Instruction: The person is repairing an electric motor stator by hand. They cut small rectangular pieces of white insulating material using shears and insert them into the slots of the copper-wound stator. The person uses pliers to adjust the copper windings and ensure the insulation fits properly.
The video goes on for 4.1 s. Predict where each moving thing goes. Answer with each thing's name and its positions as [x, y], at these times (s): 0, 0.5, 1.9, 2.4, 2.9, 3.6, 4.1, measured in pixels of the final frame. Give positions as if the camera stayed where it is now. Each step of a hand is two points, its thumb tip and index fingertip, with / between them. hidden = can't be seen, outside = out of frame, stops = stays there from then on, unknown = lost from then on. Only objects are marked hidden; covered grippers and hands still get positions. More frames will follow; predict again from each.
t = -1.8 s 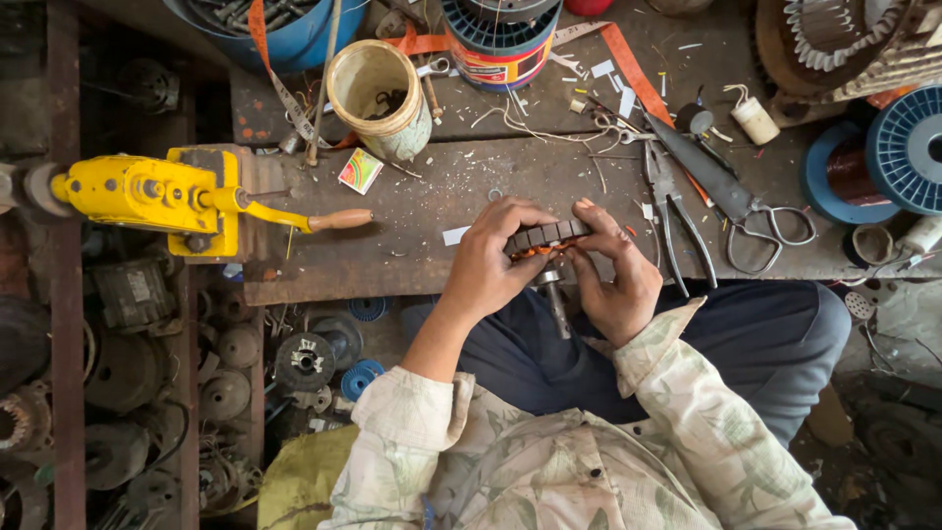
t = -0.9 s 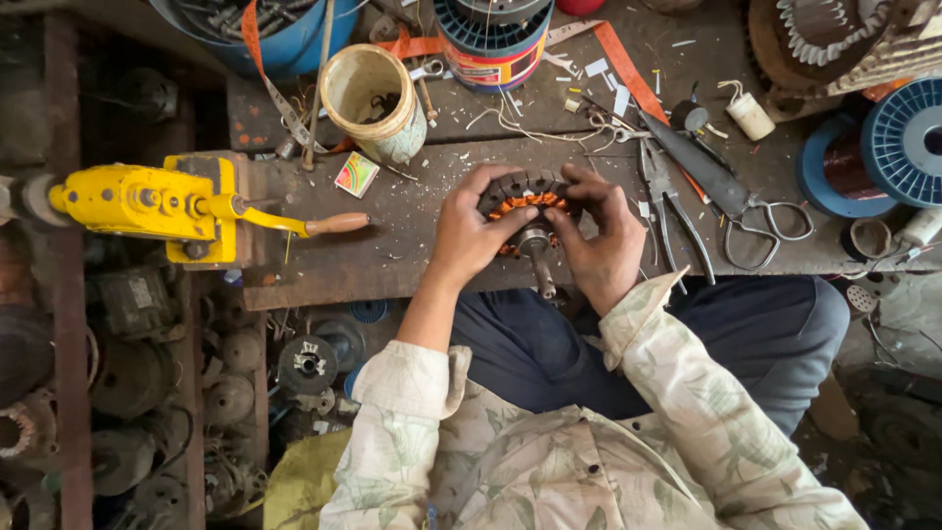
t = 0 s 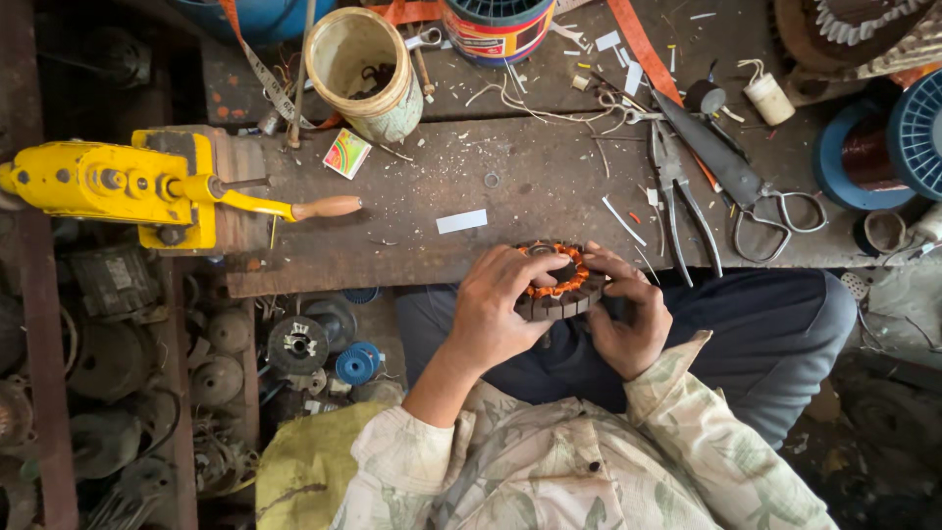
copper-wound stator with shaft: [556, 281] [565, 288] [577, 248] [556, 263] [568, 263] stops
left hand: [563, 305]/[562, 258] [574, 315]/[579, 259] [590, 261]/[582, 174] [544, 287]/[560, 215] [555, 305]/[590, 265] [551, 298]/[593, 268] [558, 298]/[594, 275]
right hand: [590, 297]/[614, 289] [607, 316]/[612, 296] [605, 264]/[617, 235] [569, 303]/[588, 282] [585, 295]/[587, 279] [582, 298]/[588, 287] [584, 298]/[591, 295]

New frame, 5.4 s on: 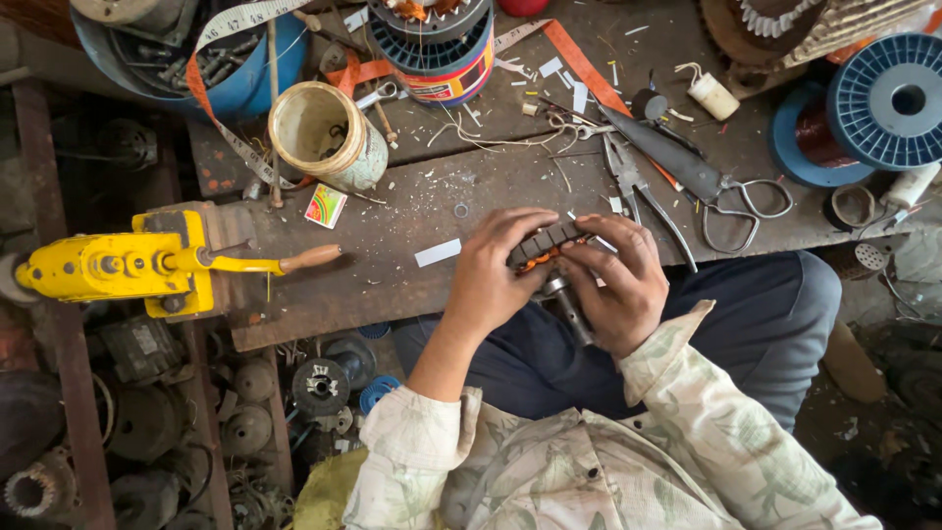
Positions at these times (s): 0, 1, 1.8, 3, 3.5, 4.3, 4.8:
copper-wound stator with shaft: [548, 246] [547, 244] [550, 248] [533, 245] [538, 246] [527, 240] [520, 224]
left hand: [547, 266]/[551, 215] [554, 250]/[552, 219] [556, 255]/[548, 225] [535, 247]/[520, 236] [528, 242]/[525, 235] [523, 243]/[491, 205] [505, 229]/[471, 185]
right hand: [563, 262]/[569, 246] [567, 255]/[570, 240] [569, 259]/[575, 245] [561, 259]/[552, 243] [559, 256]/[555, 240] [566, 256]/[559, 231] [548, 223]/[554, 177]

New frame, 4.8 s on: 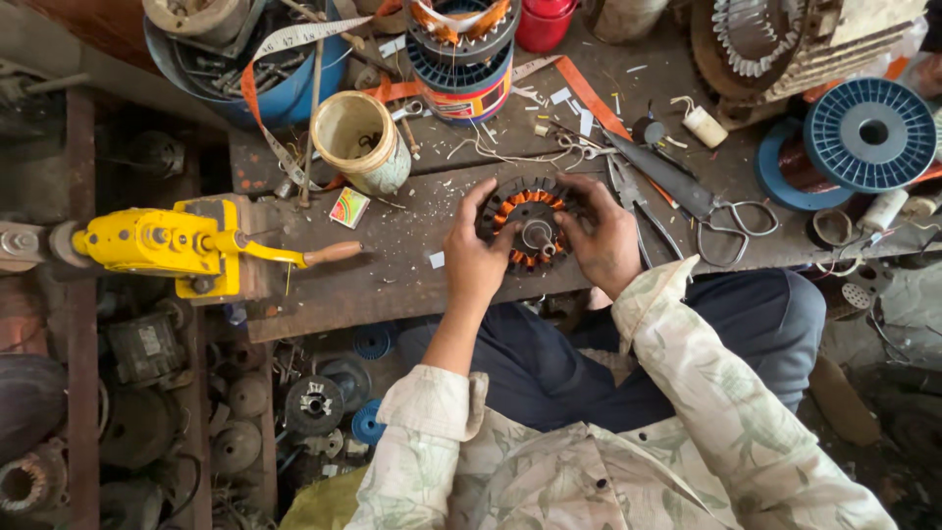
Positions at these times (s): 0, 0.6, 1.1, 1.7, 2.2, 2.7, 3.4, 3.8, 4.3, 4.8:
large metal shears: [696, 200] [697, 203] [712, 318] [518, 338] [520, 337] [525, 339] [735, 255] [735, 192] [715, 200] [715, 200]
white insulation strip: [437, 259] [454, 253] [438, 244] [471, 251] [468, 252] [473, 237] stops
small white insulation piece: hidden hidden hidden hidden hidden [451, 267] [470, 303] [559, 286] [625, 322] [592, 376]
left hand: [518, 222]/[491, 180] [447, 259]/[427, 241] [427, 258]/[421, 254] [442, 272]/[440, 265] [444, 271]/[443, 265] [448, 272]/[446, 266] [465, 309]/[462, 295] [549, 298]/[544, 284] [611, 325]/[610, 315] [582, 372]/[584, 361]
right hand: [557, 218]/[564, 176] [720, 235]/[726, 189] [692, 357]/[691, 304] [516, 381]/[501, 346] [515, 385]/[500, 345] [521, 381]/[504, 345] [724, 298]/[767, 259] [738, 231]/[770, 193] [643, 333]/[643, 315] [594, 394]/[599, 386]

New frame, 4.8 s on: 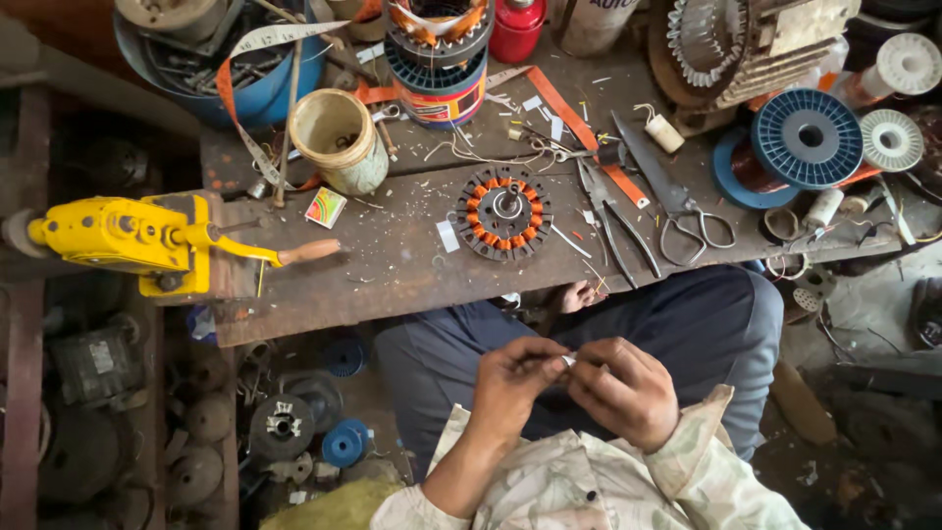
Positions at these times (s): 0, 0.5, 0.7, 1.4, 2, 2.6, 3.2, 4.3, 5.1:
small white insulation piece: [568, 361] [544, 360] [544, 349] [522, 324] [510, 321] [539, 325] [587, 369] [604, 374] [604, 321]
left hand: [559, 359]/[560, 349] [541, 357]/[538, 353] [533, 354]/[532, 344] [509, 333]/[507, 323] [498, 321]/[499, 317] [531, 338]/[526, 326] [586, 365]/[570, 361] [544, 349]/[543, 340] [485, 181]/[483, 178]
right hand: [571, 376]/[575, 366] [554, 371]/[558, 358] [549, 364]/[561, 349] [536, 330]/[543, 318] [515, 326]/[521, 306] [556, 337]/[555, 328] [601, 381]/[605, 369] [611, 377]/[615, 363] [612, 325]/[615, 319]

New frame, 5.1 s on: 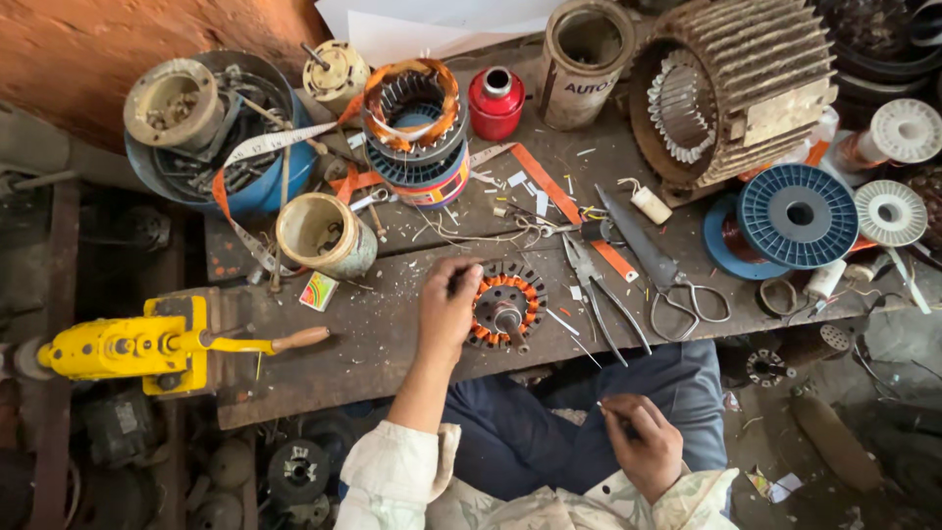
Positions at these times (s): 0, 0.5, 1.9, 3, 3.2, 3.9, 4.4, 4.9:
copper-wound stator with shaft: [503, 305] [510, 312] [508, 313] [523, 268] [527, 251] [526, 298] [521, 300] [519, 301]
small white insulation piece: [599, 405] [540, 329] [536, 313] [623, 385] [659, 415] [573, 334] [542, 304] [533, 302]
left hand: [477, 270]/[477, 265] [502, 307]/[494, 288] [516, 310]/[499, 284] [528, 263]/[512, 241] [533, 256]/[516, 234] [528, 298]/[513, 272] [529, 311]/[520, 280] [527, 312]/[520, 282]
right hand: [607, 409]/[610, 404] [549, 335]/[554, 330] [547, 322]/[552, 316] [605, 403]/[617, 403] [697, 437]/[704, 432] [574, 301]/[583, 292] [546, 313]/[553, 308] [537, 318]/[541, 297]

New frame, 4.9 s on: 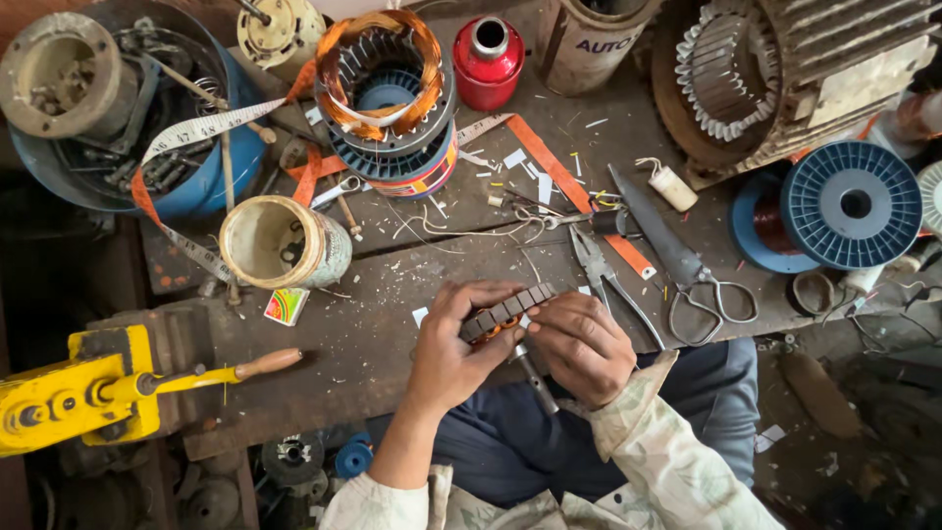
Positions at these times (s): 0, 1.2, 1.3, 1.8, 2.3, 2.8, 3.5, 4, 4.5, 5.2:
copper-wound stator with shaft: [508, 314] [512, 315] [511, 316] [512, 320] [516, 323] [515, 318] [518, 319] [525, 321] [527, 321] [490, 323]
small white insulation piece: [525, 321] [535, 325] [532, 327] [534, 333] [537, 333] [539, 323] [535, 326] [541, 328] [525, 327] [502, 325]
left hand: [517, 331]/[508, 297] [522, 328]/[514, 296] [521, 327]/[514, 295] [522, 333]/[514, 302] [523, 334]/[515, 302] [525, 335]/[516, 300] [533, 338]/[522, 300] [535, 339]/[525, 304] [538, 337]/[529, 301] [492, 340]/[483, 300]
right hand: [530, 336]/[535, 320] [548, 326]/[552, 327] [541, 331]/[547, 330] [536, 338]/[549, 341] [537, 334]/[550, 336] [547, 324]/[557, 323] [565, 342]/[545, 323] [572, 341]/[551, 329] [565, 343]/[550, 329] [524, 335]/[531, 288]

